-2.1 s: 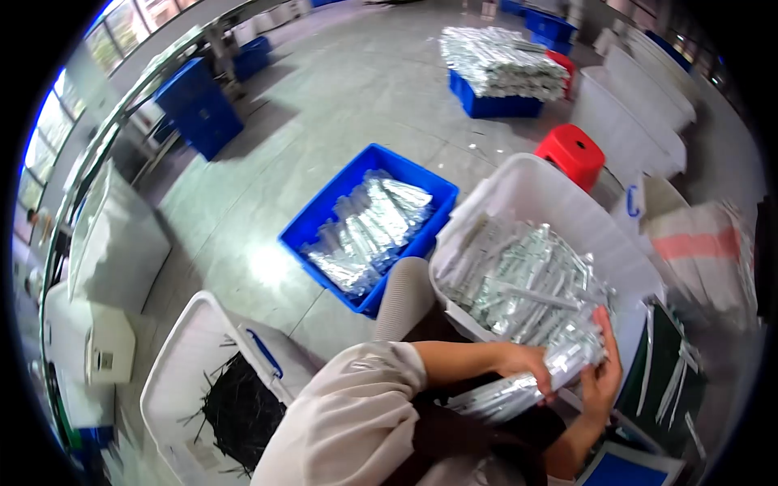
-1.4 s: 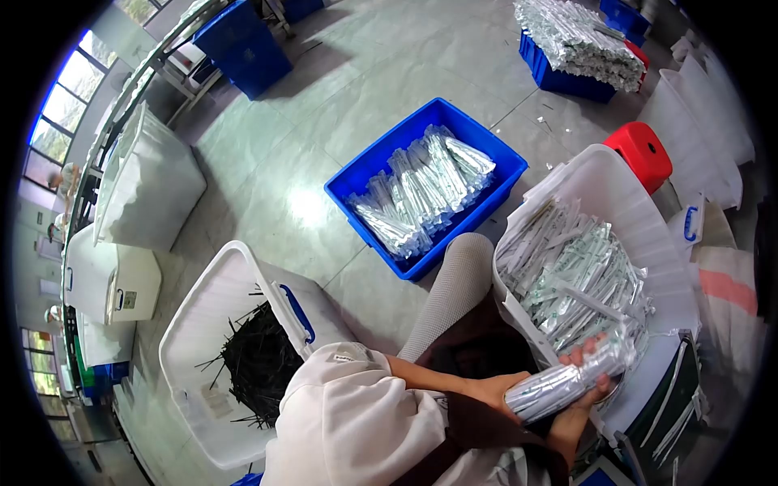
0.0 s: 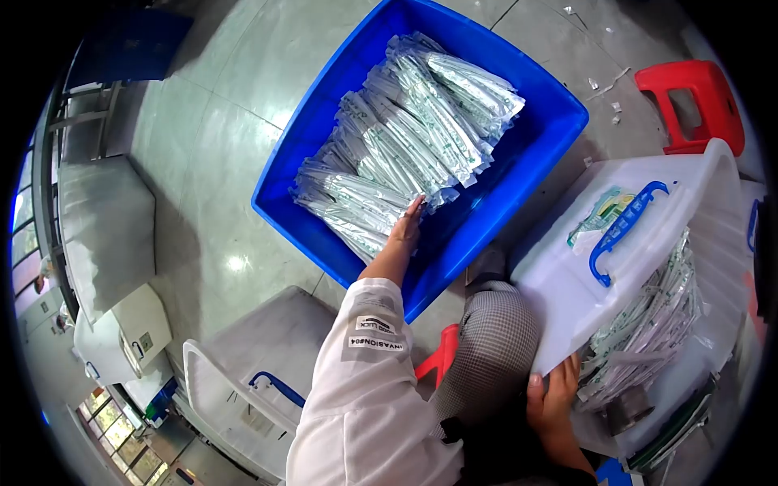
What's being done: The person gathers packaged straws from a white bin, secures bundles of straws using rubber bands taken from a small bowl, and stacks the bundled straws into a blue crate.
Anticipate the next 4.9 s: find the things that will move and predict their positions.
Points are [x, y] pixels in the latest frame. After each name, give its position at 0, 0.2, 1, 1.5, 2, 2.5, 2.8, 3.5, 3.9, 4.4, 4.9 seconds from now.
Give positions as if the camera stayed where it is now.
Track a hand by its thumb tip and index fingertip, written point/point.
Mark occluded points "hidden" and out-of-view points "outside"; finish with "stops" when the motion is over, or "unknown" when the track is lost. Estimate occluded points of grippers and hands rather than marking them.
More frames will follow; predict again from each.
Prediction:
bundle of wrapped straws: [355, 200] [353, 201] [354, 205] [390, 248] [390, 248] hidden hidden hidden hidden hidden hidden
bundle of wrapped straws: hidden hidden hidden [626, 312] [600, 260] [591, 248] [565, 283] [549, 414] [568, 423] [550, 422] [536, 388]
left hand: [415, 232]/[419, 218] [443, 216]/[435, 208] [401, 235]/[395, 215] [619, 354]/[619, 318] [611, 311]/[586, 289] [588, 327]/[592, 285] [591, 375]/[579, 345] outside/[566, 476] outside outside outside/[611, 482]
right hand: [531, 378]/[549, 350] [531, 378]/[548, 351] [522, 372]/[537, 359] [623, 373]/[641, 365] [603, 374]/[604, 375] [610, 378]/[608, 376] [601, 407]/[603, 387] outside/[633, 477] outside/[648, 479] outside [624, 412]/[620, 406]

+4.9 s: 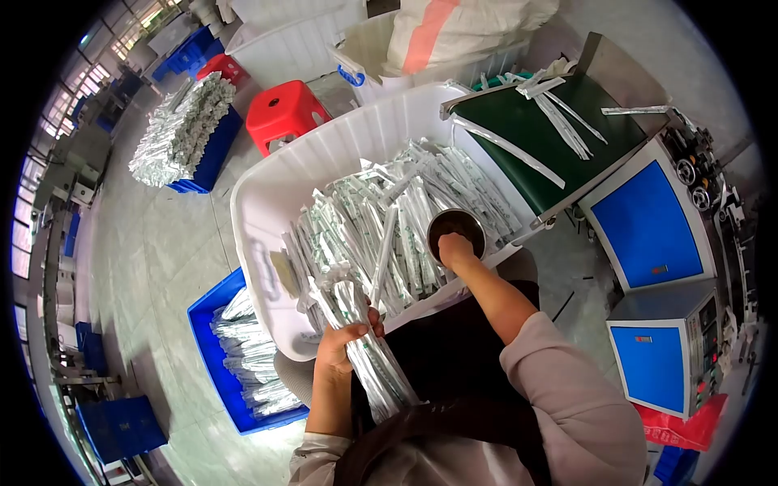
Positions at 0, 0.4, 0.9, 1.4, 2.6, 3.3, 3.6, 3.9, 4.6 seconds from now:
bundle of wrapped straws: [362, 346] [350, 329] [349, 291] [393, 330] [428, 285] [231, 302] stops
left hand: [364, 331]/[368, 303] [359, 318]/[357, 286] [386, 316]/[396, 312] [353, 374]/[379, 342] [400, 413]/[390, 375] [209, 323]/[208, 330] [335, 275]/[304, 273] [357, 258]/[323, 269] [332, 280]/[336, 288]
right hand: [445, 248]/[445, 250] [448, 251]/[446, 252] [392, 289]/[382, 266] [447, 328]/[441, 331] [338, 345]/[317, 324] [357, 331]/[351, 310] [391, 303]/[390, 290] [368, 268]/[393, 249] [356, 257]/[381, 237]

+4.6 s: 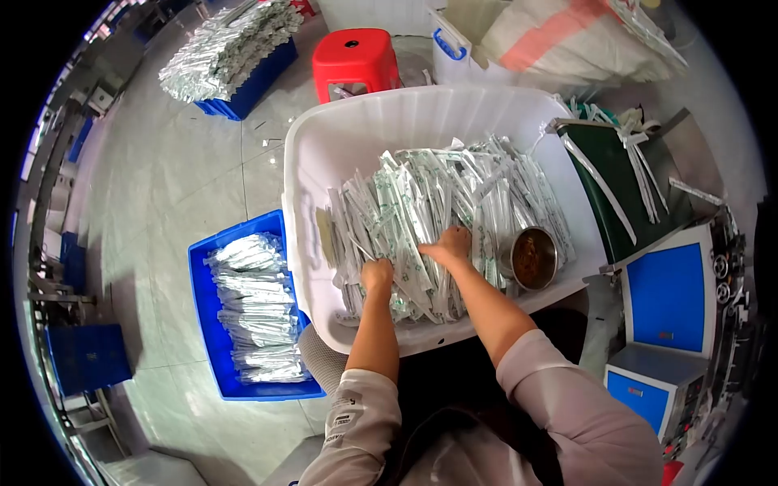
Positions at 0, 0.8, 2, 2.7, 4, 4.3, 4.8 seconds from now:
bundle of wrapped straws: [407, 243] [400, 251] [451, 332] [411, 364] [485, 357] [465, 349] [432, 344]
left hand: [381, 259]/[381, 268] [386, 264]/[383, 269] [481, 366]/[506, 322] [396, 380]/[406, 338] [503, 394]/[542, 357] [511, 378]/[519, 338] [485, 355]/[481, 309]
right hand: [422, 244]/[453, 229] [398, 266]/[410, 247] [485, 411]/[468, 382] [375, 279]/[388, 248] [491, 337]/[481, 319] [518, 246]/[508, 254] [534, 255]/[532, 259]

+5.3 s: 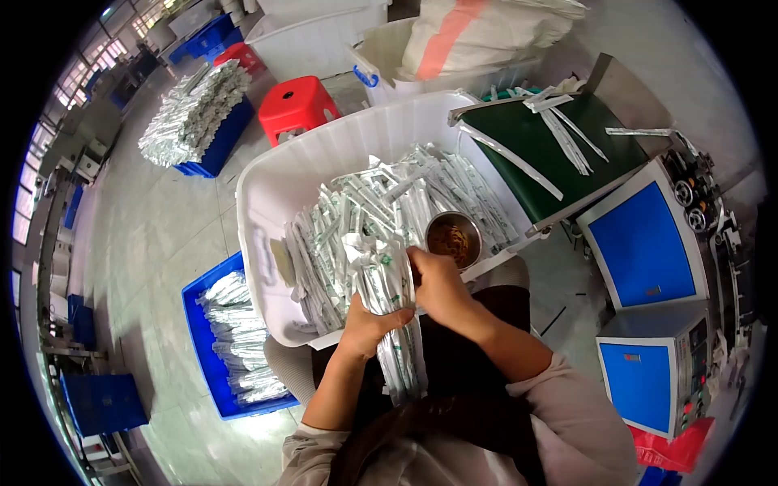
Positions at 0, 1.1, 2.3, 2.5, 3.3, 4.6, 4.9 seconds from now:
bundle of wrapped straws: [389, 316] [380, 353] [229, 337] [229, 337] hidden hidden hidden
bundle of wrapped straws: hidden hidden hidden [328, 257] [336, 248] [322, 266] [283, 255]
left hand: [410, 316]/[401, 287] [388, 367]/[408, 315] [261, 299]/[253, 290] [325, 262]/[315, 274] [335, 250]/[324, 256] [324, 262]/[320, 263] [286, 271]/[268, 251]
right hand: [405, 276]/[404, 262] [327, 326]/[326, 270] [347, 278]/[356, 262] [333, 253]/[354, 234] [346, 255]/[357, 246] [340, 267]/[348, 269] [329, 258]/[344, 239]

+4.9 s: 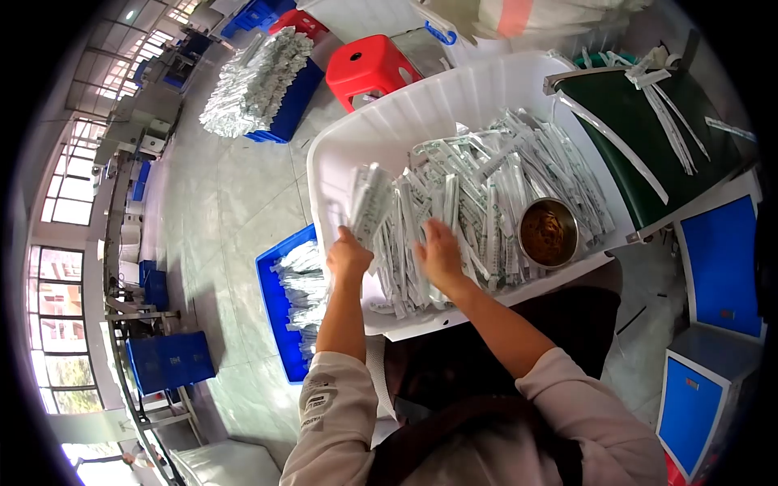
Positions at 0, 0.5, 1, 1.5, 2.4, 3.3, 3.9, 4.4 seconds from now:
bundle of wrapped straws: [360, 237] [443, 315] [466, 325] [467, 330] [483, 302] [508, 346] [419, 301] [315, 329]
left hand: [363, 254]/[344, 232] [396, 364]/[451, 330] [396, 351]/[457, 316] [462, 344]/[483, 312] [448, 343]/[459, 298] [472, 405]/[490, 383] [375, 390]/[371, 362] [336, 288]/[330, 282]
right hand: [411, 245]/[429, 223] [397, 301]/[403, 250] [395, 299]/[393, 293] [475, 226]/[459, 243] [474, 292]/[462, 279] [434, 389]/[417, 368] [332, 372]/[329, 338] [445, 257]/[459, 241]

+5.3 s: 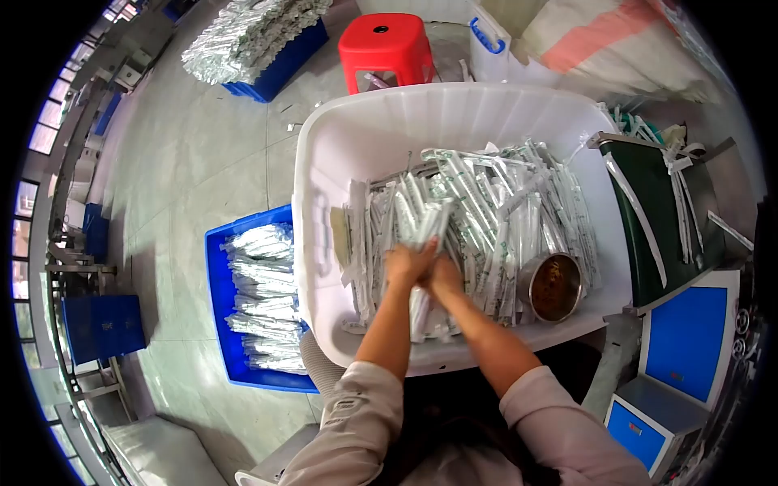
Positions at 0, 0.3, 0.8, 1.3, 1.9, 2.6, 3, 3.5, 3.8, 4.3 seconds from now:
bundle of wrapped straws: [423, 255] [387, 246] [391, 276] [388, 299] [455, 400] [450, 407] [440, 399] [410, 389] [446, 414] [425, 414]
left hand: [433, 243]/[387, 246] [412, 257]/[397, 264] [396, 264]/[400, 264] [401, 311]/[409, 291] [429, 399]/[465, 370] [444, 386]/[473, 372] [431, 382]/[457, 362] [408, 383]/[434, 355] [445, 412]/[490, 370] [437, 434]/[447, 386]
right hand: [411, 278]/[430, 260] [384, 297]/[399, 268] [401, 269]/[419, 266] [399, 326]/[420, 283] [448, 415]/[457, 315] [463, 363]/[482, 307] [468, 356]/[479, 345] [448, 246]/[462, 226] [426, 376]/[413, 359] outside/[409, 444]

